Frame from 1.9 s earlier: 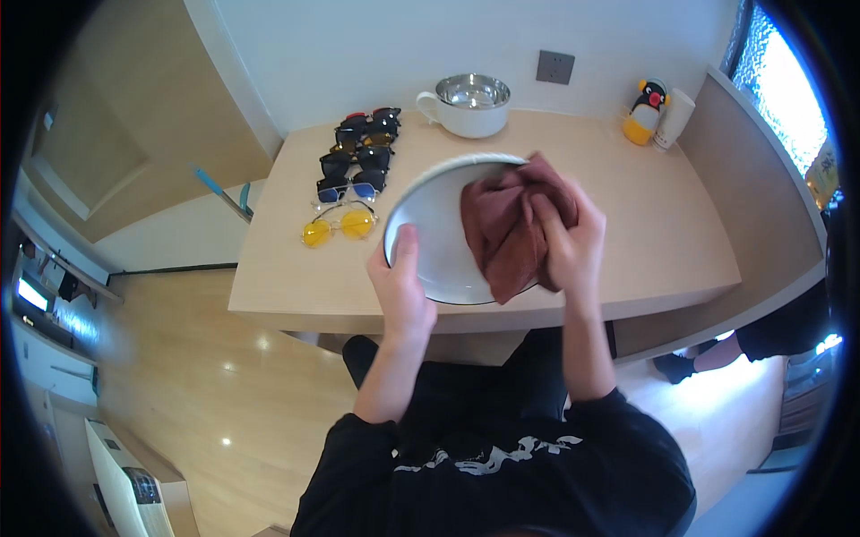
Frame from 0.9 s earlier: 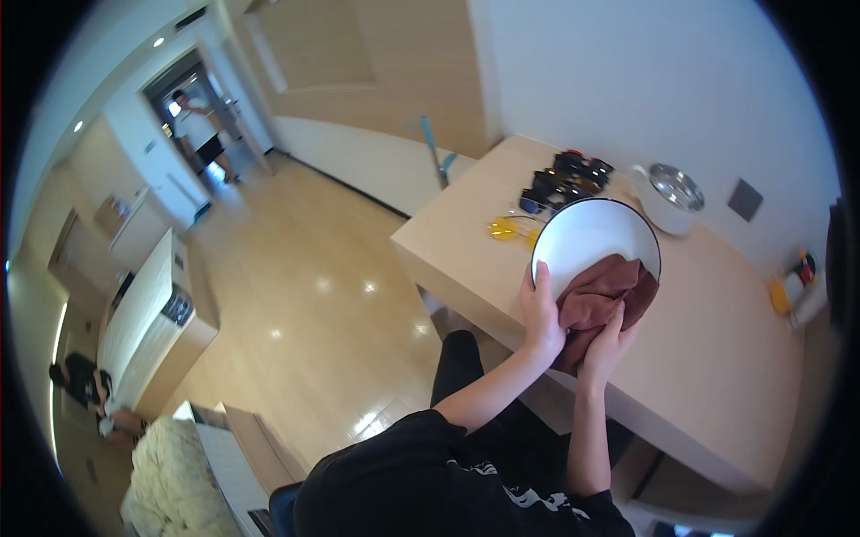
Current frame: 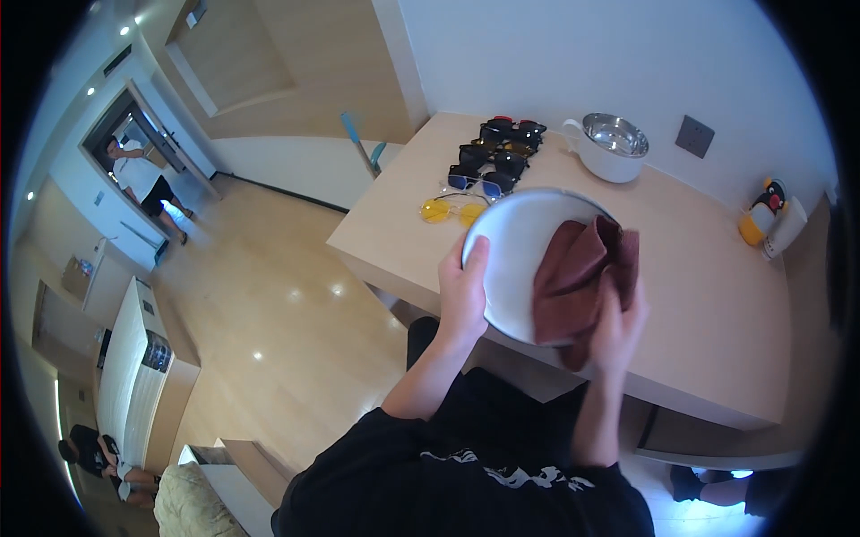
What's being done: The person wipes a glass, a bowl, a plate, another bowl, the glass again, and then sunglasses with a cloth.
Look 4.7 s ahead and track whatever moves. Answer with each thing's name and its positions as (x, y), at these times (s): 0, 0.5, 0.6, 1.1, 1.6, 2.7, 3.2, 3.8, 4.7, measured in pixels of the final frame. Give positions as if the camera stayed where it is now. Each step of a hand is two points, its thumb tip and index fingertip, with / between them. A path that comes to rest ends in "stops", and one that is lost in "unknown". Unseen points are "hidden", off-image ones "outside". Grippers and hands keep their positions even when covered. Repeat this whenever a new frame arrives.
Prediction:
white plate with dark rim: (542, 264) (608, 248) (645, 245) (687, 245) (683, 248) (694, 285) (678, 280) (629, 228) (441, 115)
reddish-brown cloth: (583, 282) (663, 325) (686, 348) (688, 354) (681, 347) (677, 342) (688, 332) (653, 265) (635, 260)
white handled bowl with steel interior: (611, 145) (611, 145) (611, 145) (611, 145) (611, 145) (709, 239) (697, 237) (642, 184) (432, 83)
left hand: (485, 240)/(494, 229) (569, 221)/(576, 218) (610, 219)/(614, 220) (656, 217)/(661, 216) (657, 229)/(645, 227) (690, 263)/(695, 245) (660, 242)/(654, 241) (616, 198)/(615, 203) (411, 112)/(421, 116)
right hand: (599, 279)/(601, 252) (684, 339)/(684, 322) (707, 346)/(711, 329) (708, 345)/(712, 325) (698, 347)/(697, 334) (695, 349)/(690, 349) (717, 319)/(719, 300) (676, 229)/(675, 214) (649, 223)/(642, 220)

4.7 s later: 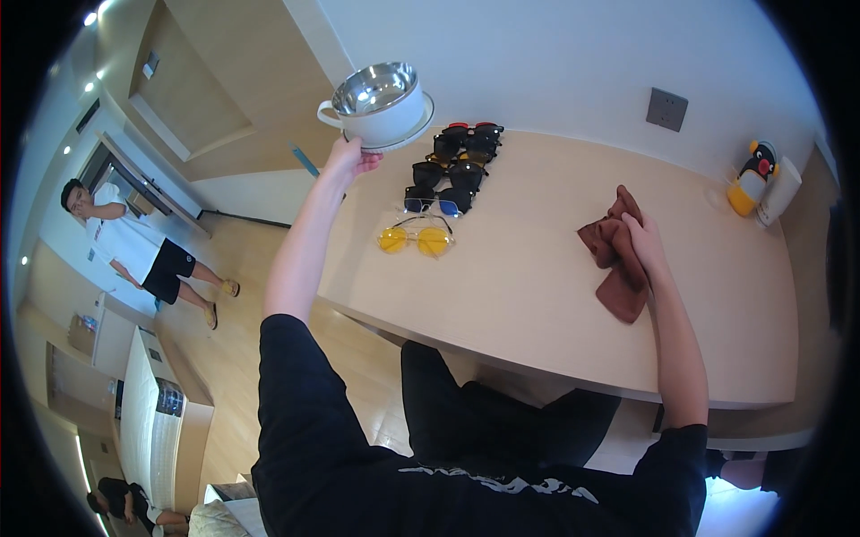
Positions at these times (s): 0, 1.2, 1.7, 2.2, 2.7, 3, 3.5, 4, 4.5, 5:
white plate with dark rim: (394, 134) (408, 156) stops
reddish-brown cloth: (615, 255) (616, 261) (765, 266) (714, 348) (715, 360) (682, 356) (624, 282) (615, 249) (616, 262) (578, 276)
white handled bowl with steel interior: (379, 103) (396, 133) stops
clear drinking glass: (716, 192) (716, 192) (716, 192) (716, 192) (706, 175) (646, 218) (526, 261) (516, 265) (522, 271) (517, 272)
left hand: (362, 137)/(373, 139) (384, 155)/(389, 165) (362, 153)/(357, 157) (699, 204)/(675, 168) (711, 195)/(692, 161) (642, 240)/(636, 190) (536, 287)/(514, 235) (532, 290)/(506, 239) (534, 297)/(508, 244) (534, 298)/(510, 245)
right hand: (626, 213)/(618, 211) (617, 222)/(613, 216) (784, 284)/(777, 244) (732, 342)/(728, 308) (730, 340)/(717, 303) (675, 324)/(685, 319) (637, 252)/(634, 249) (615, 223)/(620, 225) (639, 238)/(654, 236) (609, 276)/(617, 265)

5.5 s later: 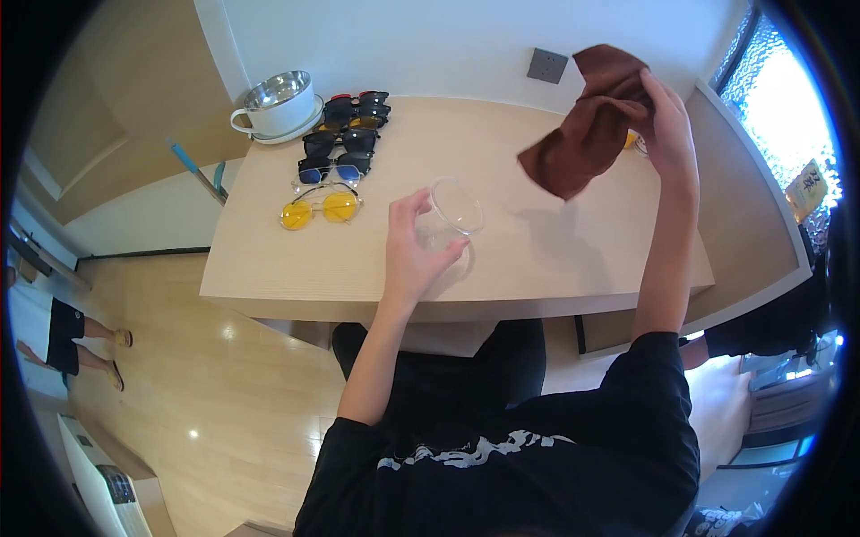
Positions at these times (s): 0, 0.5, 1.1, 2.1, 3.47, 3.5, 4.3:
reddish-brown cloth: (589, 125) (484, 225) (492, 257) (488, 268) (500, 296) (500, 287) (485, 288)
clear drinking glass: (450, 213) (453, 236) (488, 263) (495, 256) (524, 266) (524, 263) (461, 260)
left hand: (464, 240)/(428, 192) (475, 262)/(456, 203) (463, 226)/(462, 214) (484, 242)/(456, 194) (499, 281)/(486, 207) (495, 275)/(480, 207) (420, 226)/(447, 213)
right hand: (637, 76)/(614, 82) (502, 274)/(482, 248) (472, 309)/(461, 273) (458, 303)/(457, 274) (493, 318)/(489, 256) (483, 314)/(482, 257) (463, 324)/(466, 299)

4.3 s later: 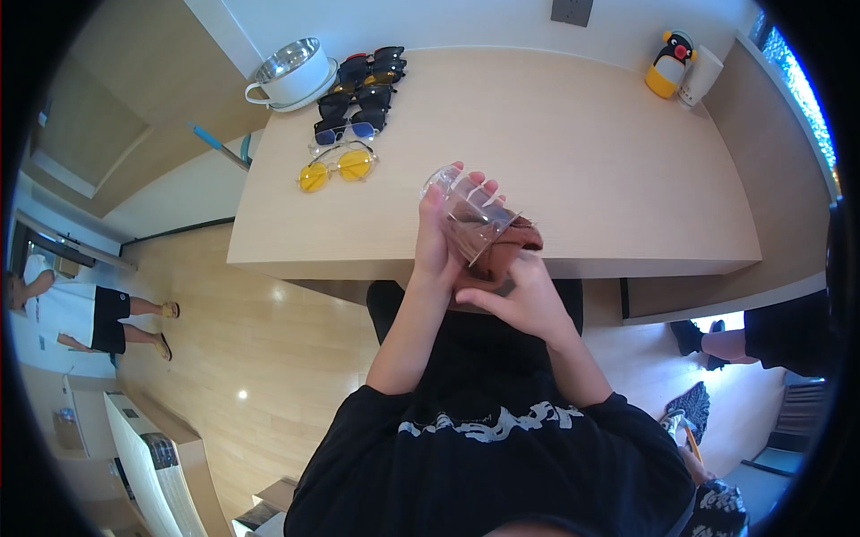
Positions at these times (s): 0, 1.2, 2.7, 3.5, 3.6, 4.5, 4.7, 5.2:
reddish-brown cloth: (500, 246) (561, 181) (527, 311) (513, 302) (519, 303) (523, 309) (504, 280) (528, 322)
clear drinking glass: (470, 215) (478, 207) (488, 241) (498, 228) (499, 233) (501, 234) (508, 224) (491, 244)
left hand: (427, 180)/(460, 164) (433, 176)/(480, 149) (486, 251)/(485, 180) (507, 220)/(489, 174) (501, 227)/(487, 174) (506, 247)/(507, 177) (503, 221)/(484, 162) (488, 260)/(499, 195)
right hand: (474, 285)/(480, 258) (523, 176)/(532, 148) (502, 293)/(482, 252) (502, 266)/(488, 227) (496, 268)/(490, 228) (493, 278)/(490, 239) (489, 250)/(493, 205) (510, 280)/(475, 251)

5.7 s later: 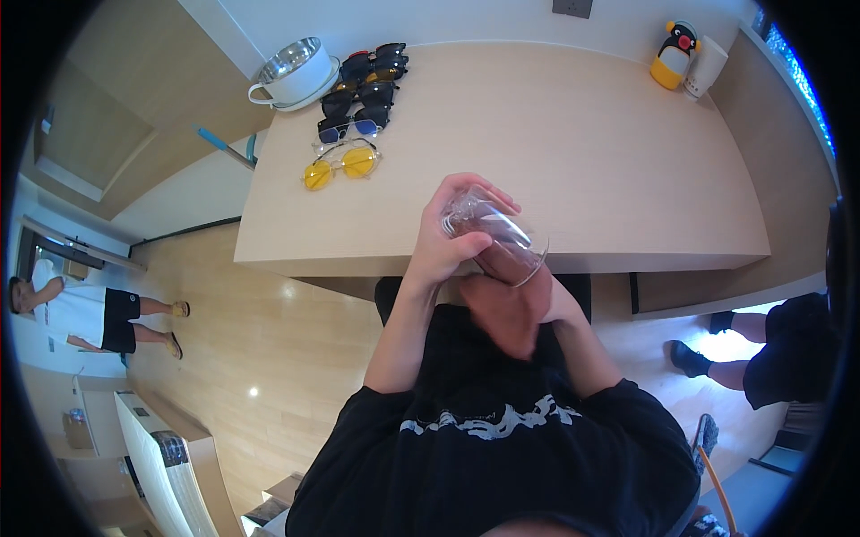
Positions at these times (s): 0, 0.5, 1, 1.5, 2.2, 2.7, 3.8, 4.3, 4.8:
reddish-brown cloth: (509, 298) (501, 278) (496, 295) (524, 324) (530, 341) (588, 250) (607, 117) (626, 99) (655, 142)
clear drinking glass: (494, 235) (494, 225) (511, 228) (503, 246) (523, 307) (534, 227) (442, 50) (455, 42) (455, 42)
left hand: (493, 239)/(488, 182) (490, 218)/(484, 169) (502, 236)/(503, 171) (495, 268)/(502, 193) (482, 334)/(488, 257) (514, 260)/(508, 196) (458, 47)/(419, 34) (488, 89)/(483, 78) (463, 144)/(471, 136)
right hand: (483, 291)/(470, 246) (474, 262)/(471, 233) (486, 285)/(482, 239) (492, 298)/(484, 261) (490, 348)/(484, 300) (555, 271)/(557, 252) (602, 80)/(595, 83) (672, 89)/(633, 75) (638, 120)/(643, 102)

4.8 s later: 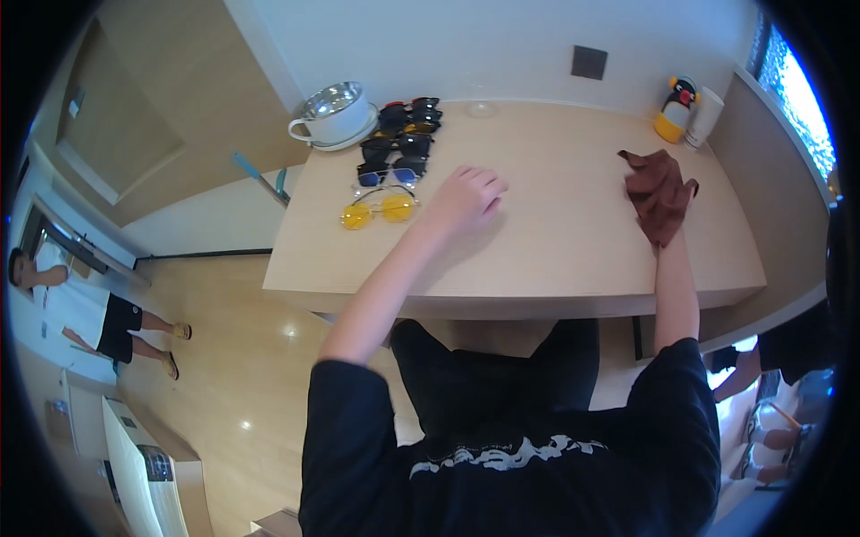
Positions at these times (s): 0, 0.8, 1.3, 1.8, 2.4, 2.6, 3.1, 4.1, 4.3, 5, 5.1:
reddish-brown cloth: (658, 193) (652, 193) (660, 199) (539, 263) (575, 281) (562, 315) (585, 280) (542, 338) (536, 307) (503, 270) (516, 270)
yellow-lens sunglasses: (376, 211) (377, 213) (399, 224) (502, 281) (527, 290) (534, 296) (484, 255) (524, 227) (471, 255) (480, 310) (486, 307)
left hand: (493, 199)/(500, 192) (370, 219)/(372, 204) (393, 232)/(390, 229) (496, 278)/(498, 275) (528, 297)/(535, 295) (521, 297)/(530, 305) (476, 253)/(480, 255) (510, 230)/(533, 228) (459, 255)/(474, 264) (462, 296)/(475, 318) (471, 292)/(480, 316)
right hand: (643, 174)/(648, 157) (679, 166)/(654, 161) (682, 159)/(658, 160) (520, 283)/(523, 263) (566, 289)/(562, 267) (560, 290)/(558, 278) (582, 293)/(584, 274) (566, 278)/(537, 261) (555, 273)/(546, 253) (503, 256)/(497, 259) (513, 242)/(498, 255)

